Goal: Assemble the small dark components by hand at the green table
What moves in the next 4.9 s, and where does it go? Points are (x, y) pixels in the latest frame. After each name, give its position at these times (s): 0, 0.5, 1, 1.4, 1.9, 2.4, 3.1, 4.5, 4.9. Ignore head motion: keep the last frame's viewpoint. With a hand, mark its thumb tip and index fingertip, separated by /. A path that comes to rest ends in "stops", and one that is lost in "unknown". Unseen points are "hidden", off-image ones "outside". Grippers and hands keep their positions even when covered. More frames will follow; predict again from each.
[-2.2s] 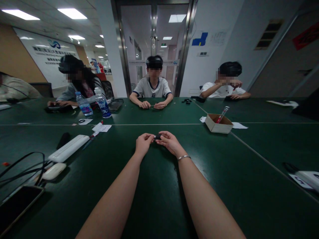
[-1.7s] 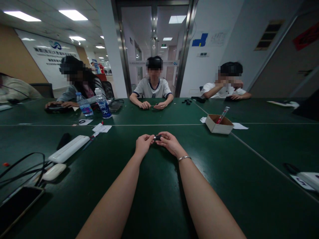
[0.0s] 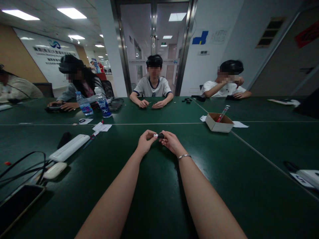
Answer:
left hand: (157, 137)/(155, 136) (154, 134)/(153, 131) (154, 135)/(154, 131) (154, 134)/(155, 133) (153, 134)/(154, 133) (153, 133)/(155, 135) (152, 134)/(153, 133) (152, 133)/(155, 135) (153, 136)/(155, 134)
right hand: (160, 131)/(160, 135) (159, 132)/(159, 136) (159, 132)/(159, 135) (159, 132)/(159, 135) (158, 133)/(158, 135) (158, 137)/(159, 134) stops

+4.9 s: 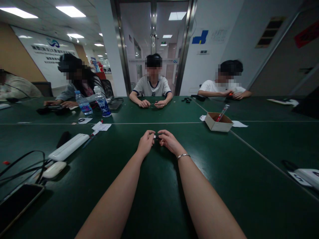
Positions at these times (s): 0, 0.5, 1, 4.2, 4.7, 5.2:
small black component with metal tip: (157, 137) (156, 136) (156, 136) (224, 172) (161, 134) (162, 134)
right hand: (158, 137)/(159, 133) (158, 136)/(158, 133) (158, 136)/(158, 133) (220, 177)/(214, 173) (160, 138)/(159, 136) (158, 136)/(158, 134)

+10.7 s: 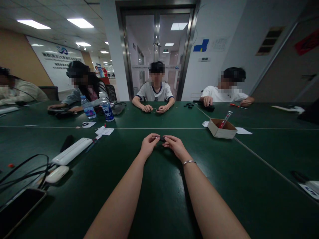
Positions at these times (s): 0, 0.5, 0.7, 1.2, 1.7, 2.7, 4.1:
left hand: (160, 138)/(160, 137) (160, 138)/(159, 135) (160, 137)/(158, 136) (160, 141)/(160, 138) (161, 139)/(159, 139) (152, 133)/(154, 142) (156, 137)/(157, 137)

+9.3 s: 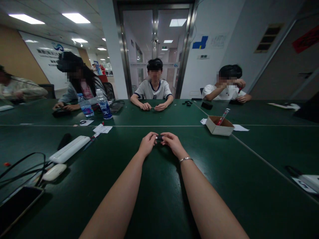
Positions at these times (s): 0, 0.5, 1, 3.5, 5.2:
small black component with metal tip: (159, 137) (159, 138) (159, 138) hidden (152, 139)

